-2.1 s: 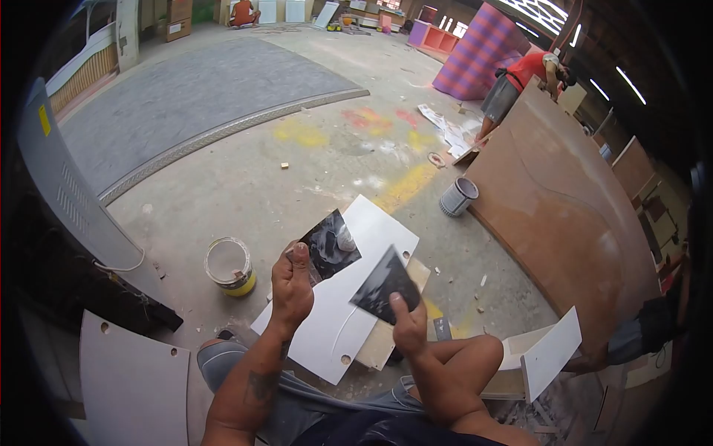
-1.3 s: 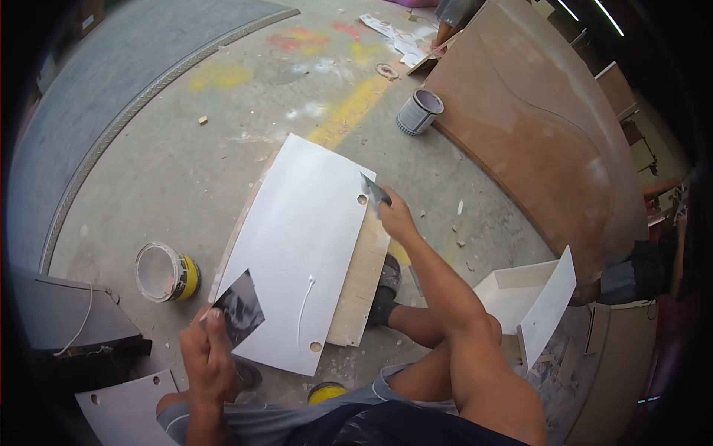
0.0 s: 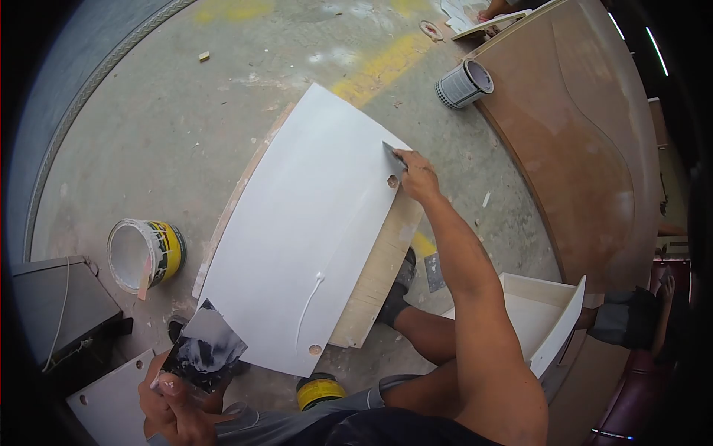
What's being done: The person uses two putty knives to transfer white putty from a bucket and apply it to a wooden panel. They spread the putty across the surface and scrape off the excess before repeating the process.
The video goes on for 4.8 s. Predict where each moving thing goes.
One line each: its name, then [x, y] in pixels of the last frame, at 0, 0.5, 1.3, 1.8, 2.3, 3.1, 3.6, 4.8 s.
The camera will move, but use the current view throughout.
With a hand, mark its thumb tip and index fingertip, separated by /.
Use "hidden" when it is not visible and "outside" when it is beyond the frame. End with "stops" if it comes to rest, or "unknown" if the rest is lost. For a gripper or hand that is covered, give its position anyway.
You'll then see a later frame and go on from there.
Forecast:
metal putty knife with wrapped grip: [205, 350] [193, 362] [197, 357] [195, 387] [178, 424] outside [161, 441] outside
flat black putty knife: [394, 157] [396, 149] [394, 145] [360, 200] [332, 272] [293, 389] outside [309, 429]
left hand: [157, 371]/[186, 364] [151, 382]/[175, 371] [154, 383]/[182, 373] [158, 424]/[178, 388] [139, 434]/[171, 430] unknown
right hand: [409, 169]/[397, 151] [412, 162]/[401, 143] [405, 157]/[399, 140] [375, 211]/[360, 193] [352, 282]/[336, 262] [310, 393]/[292, 385] outside [316, 416]/outside

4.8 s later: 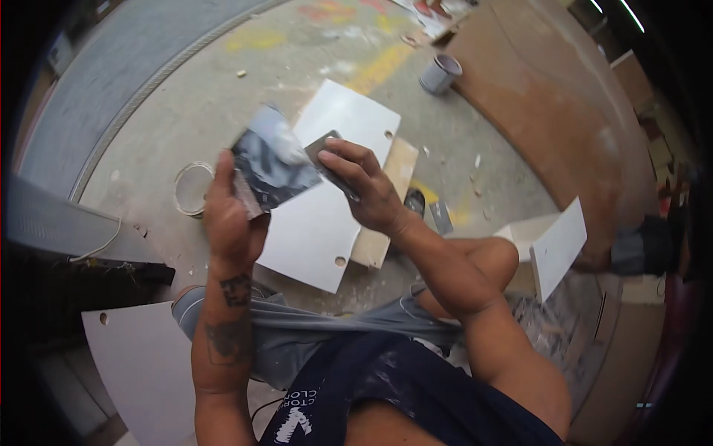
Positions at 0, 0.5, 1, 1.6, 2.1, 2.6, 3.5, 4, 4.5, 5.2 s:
metal putty knife with wrapped grip: [271, 163] [246, 164] [248, 161] [278, 170] [270, 164] [257, 171] [223, 174] [221, 183] [233, 180] [212, 178]
flat black putty knife: [329, 159] [371, 241] [368, 244] [392, 167] [327, 193] [390, 150] [341, 248] [348, 179] [304, 197] [399, 108]
left hand: [222, 154]/[258, 140] [229, 165]/[236, 148] [227, 160]/[238, 143] [236, 163]/[263, 150] [227, 159]/[261, 144] [215, 163]/[245, 144] [196, 181]/[201, 159] [175, 190]/[201, 172] [183, 183]/[217, 160] [186, 168]/[197, 157]
right hand: [334, 185]/[324, 159] [373, 240]/[373, 238] [369, 241]/[366, 238] [396, 179]/[391, 167] [327, 197]/[315, 177] [395, 161]/[386, 150] [350, 261]/[345, 245] [359, 195]/[350, 163] [310, 208]/[281, 182] [400, 116]/[400, 109]

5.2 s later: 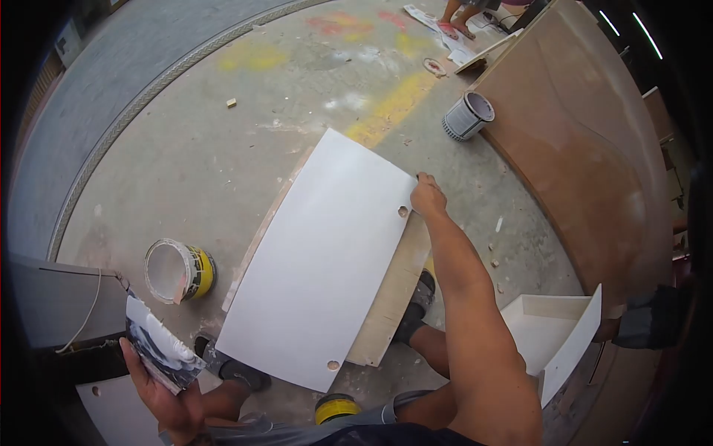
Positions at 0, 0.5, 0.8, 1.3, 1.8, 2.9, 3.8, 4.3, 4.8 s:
metal putty knife with wrapped grip: [162, 346] [148, 365] [143, 374] [129, 382] [123, 398] [134, 387] [142, 430] [142, 409] [85, 380]
flat black putty knife: [419, 177] [355, 154] [268, 276] [367, 254] [339, 364] [306, 351] [204, 432] [185, 442] [102, 388]
left hand: [128, 344]/[139, 311] [136, 373]/[117, 339] [124, 377]/[111, 345] [102, 390]/[103, 362] [100, 413]/[105, 397] [104, 398]/[110, 370] [131, 441]/[152, 429] [119, 411]/[144, 405] [68, 379]/[76, 364]
right hand: [420, 189]/[420, 177] [354, 166]/[356, 159] [277, 284]/[272, 273] [376, 270]/[367, 251] [350, 371]/[337, 357] [307, 360]/[310, 336] [210, 438]/[191, 413] outside/[178, 431] [122, 397]/[87, 381]

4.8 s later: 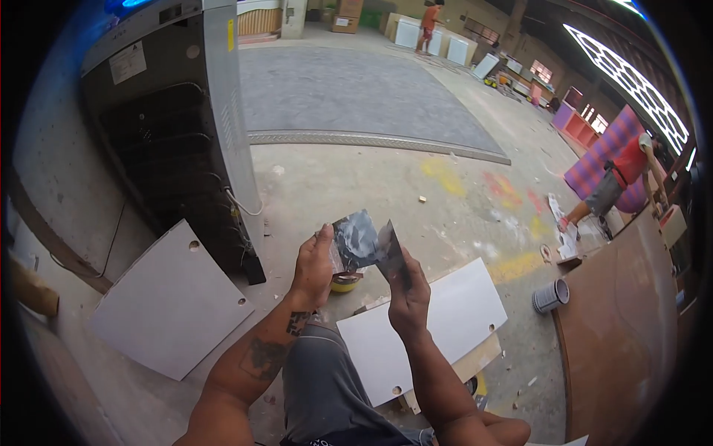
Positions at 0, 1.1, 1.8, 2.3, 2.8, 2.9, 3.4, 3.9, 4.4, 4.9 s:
metal putty knife with wrapped grip: [353, 242] [328, 239] [345, 245] [318, 250] [345, 252] [346, 251] [345, 243] [346, 243] [334, 251] [327, 256]
flat black putty knife: [392, 258] [365, 265] [362, 261] [363, 247] [364, 251] [364, 252] [365, 254] [364, 253] [373, 251] [370, 258]
left hand: [327, 223]/[352, 230] [310, 237]/[321, 239] [338, 246]/[341, 259] [308, 246]/[314, 257] [345, 260]/[344, 251] [347, 259]/[345, 251] [350, 253]/[348, 247] [349, 254]/[347, 248] [328, 244]/[327, 251] [316, 246]/[322, 252]
right hand: [395, 272]/[397, 245] [371, 261]/[369, 258] [369, 257]/[365, 255] [370, 248]/[364, 242] [368, 241]/[362, 245] [368, 240]/[362, 246] [370, 243]/[364, 244] [368, 243]/[362, 245] [378, 242]/[371, 244] [376, 249]/[371, 251]

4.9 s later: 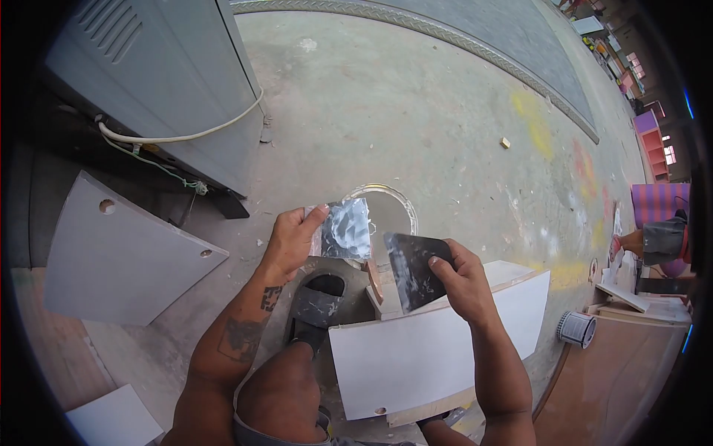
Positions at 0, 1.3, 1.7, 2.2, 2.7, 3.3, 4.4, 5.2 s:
metal putty knife with wrapped grip: [340, 230] [348, 234] [349, 233] [337, 216] [328, 220] [326, 218] [334, 213] [374, 199]
flat black putty knife: [417, 269] [424, 233] [422, 234] [430, 234] [449, 251] [439, 238] [446, 222] [421, 254]
left hand: [323, 208]/[333, 217] [340, 211]/[336, 225] [340, 206]/[341, 221] [322, 191]/[332, 200] [309, 201]/[318, 210] [301, 198]/[312, 211] [301, 193]/[317, 206] [345, 177]/[343, 201]
right hand: [434, 258]/[424, 252] [438, 212]/[432, 207] [433, 214]/[427, 208] [440, 215]/[434, 210] [460, 233]/[460, 224] [455, 232]/[457, 224] [461, 205]/[448, 199] [389, 221]/[382, 225]

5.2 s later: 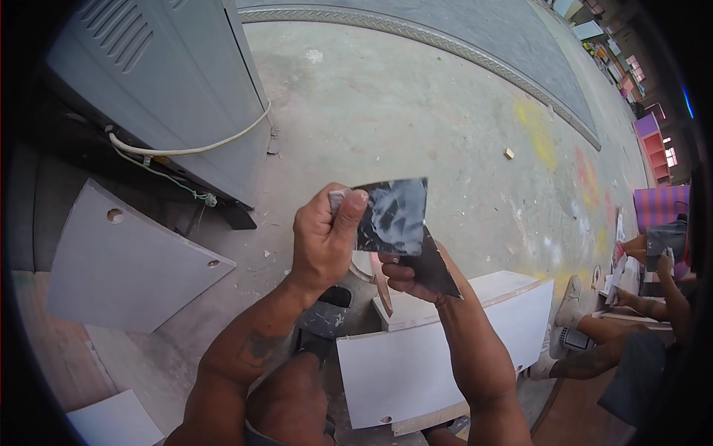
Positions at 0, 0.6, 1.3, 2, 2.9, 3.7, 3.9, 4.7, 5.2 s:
metal putty knife with wrapped grip: [387, 216] [308, 205] [274, 233] [270, 238] [226, 260] [272, 273] [285, 291] [240, 271] [264, 282]
flat black putty knife: [430, 268] [415, 226] [250, 311] [261, 285] [299, 264] [309, 295] [281, 255] [290, 304] [298, 296]
left hand: [359, 195]/[355, 217] [271, 193]/[291, 196] [275, 235]/[302, 240] [273, 247]/[289, 253] [200, 248]/[215, 243] [252, 251]/[245, 266] [265, 268]/[258, 280] [228, 266]/[229, 259] [263, 284]/[267, 281]
right hand: [399, 236]/[392, 240] [433, 230]/[441, 203] [269, 348]/[248, 334] [271, 301]/[257, 286] [307, 251]/[306, 233] [287, 272]/[281, 277] [278, 271]/[271, 275] [301, 295]/[299, 288] [311, 287]/[310, 279]

